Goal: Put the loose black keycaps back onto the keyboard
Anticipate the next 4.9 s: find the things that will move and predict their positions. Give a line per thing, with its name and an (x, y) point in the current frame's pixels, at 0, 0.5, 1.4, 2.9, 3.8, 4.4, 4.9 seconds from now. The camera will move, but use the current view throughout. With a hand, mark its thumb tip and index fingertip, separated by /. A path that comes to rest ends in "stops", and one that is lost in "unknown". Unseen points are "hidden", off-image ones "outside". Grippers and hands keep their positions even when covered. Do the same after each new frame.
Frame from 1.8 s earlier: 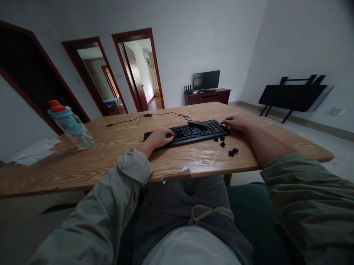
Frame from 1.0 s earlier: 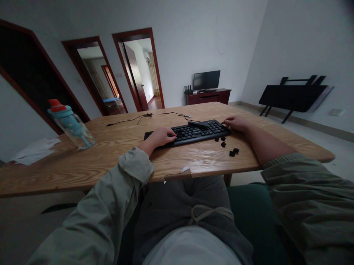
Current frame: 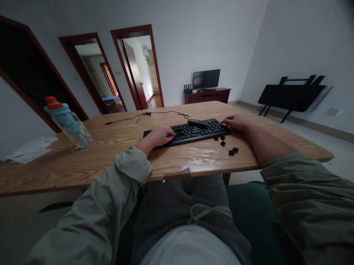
black keycap: (223, 144) (223, 144) (223, 144) (174, 132) (180, 133) (179, 133) hidden
left hand: (172, 138)/(175, 138) (169, 138)/(176, 137) (192, 142)/(191, 139) (173, 134)/(174, 133) (180, 134)/(180, 133) (178, 134)/(180, 133) (178, 136)/(179, 136)

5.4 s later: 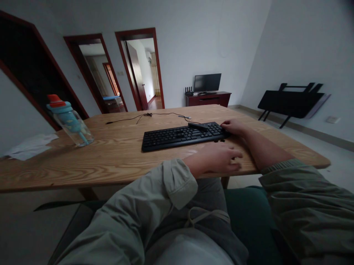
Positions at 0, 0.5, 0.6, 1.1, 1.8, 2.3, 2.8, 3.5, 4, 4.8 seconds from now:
black keycap: (230, 155) (230, 154) (230, 153) (206, 151) (207, 153) (209, 152) (194, 134) (176, 131) stops
left hand: (238, 165)/(237, 161) (233, 157)/(230, 150) (235, 157)/(230, 153) (205, 151)/(207, 151) (207, 150)/(209, 150) (207, 151)/(211, 151) (194, 137)/(195, 136) (176, 132)/(177, 132) stops

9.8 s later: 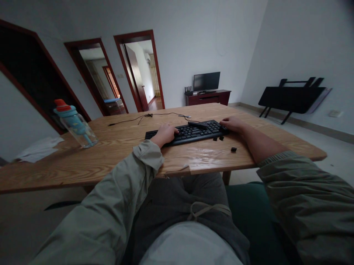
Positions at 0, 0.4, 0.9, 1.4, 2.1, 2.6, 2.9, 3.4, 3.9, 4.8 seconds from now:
black keycap: (233, 149) (233, 149) (232, 149) (236, 150) (235, 152) (178, 128) (181, 131) (180, 131) hidden hidden
left hand: (173, 135)/(179, 133) (195, 131)/(199, 130) (231, 149)/(235, 150) (235, 151)/(237, 151) (234, 154)/(238, 152) (180, 128)/(180, 128) (182, 131)/(182, 130) (180, 132)/(182, 131) (178, 132)/(182, 132) (216, 140)/(215, 140)

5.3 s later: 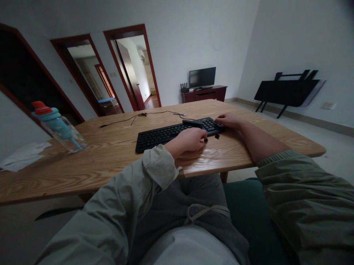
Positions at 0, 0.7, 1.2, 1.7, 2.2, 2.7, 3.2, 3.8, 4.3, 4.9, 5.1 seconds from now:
black keycap: (206, 140) (207, 141) (207, 141) (205, 143) (203, 142) (169, 133) (172, 135) (173, 135) hidden hidden hidden
black keycap: (217, 136) (217, 136) (217, 136) (217, 136) (217, 136) (217, 136) (217, 136) (217, 136) (217, 136) (213, 138) (201, 144)
left hand: (203, 143)/(206, 141) (205, 142)/(209, 141) (205, 143)/(208, 142) (205, 146)/(203, 144) (201, 142)/(203, 141) (170, 135)/(170, 134) (171, 137)/(173, 137) (171, 137)/(175, 136) (165, 139)/(174, 137) (134, 126)/(139, 122) (124, 132)/(126, 130)
right hand: (214, 121)/(216, 124) (214, 121)/(215, 124) (214, 121)/(215, 124) (214, 121)/(216, 124) (214, 121)/(215, 124) (214, 121)/(216, 124) (214, 121)/(215, 124) (214, 121)/(215, 125) (216, 115)/(216, 115) (214, 142)/(213, 141) (202, 145)/(200, 146)

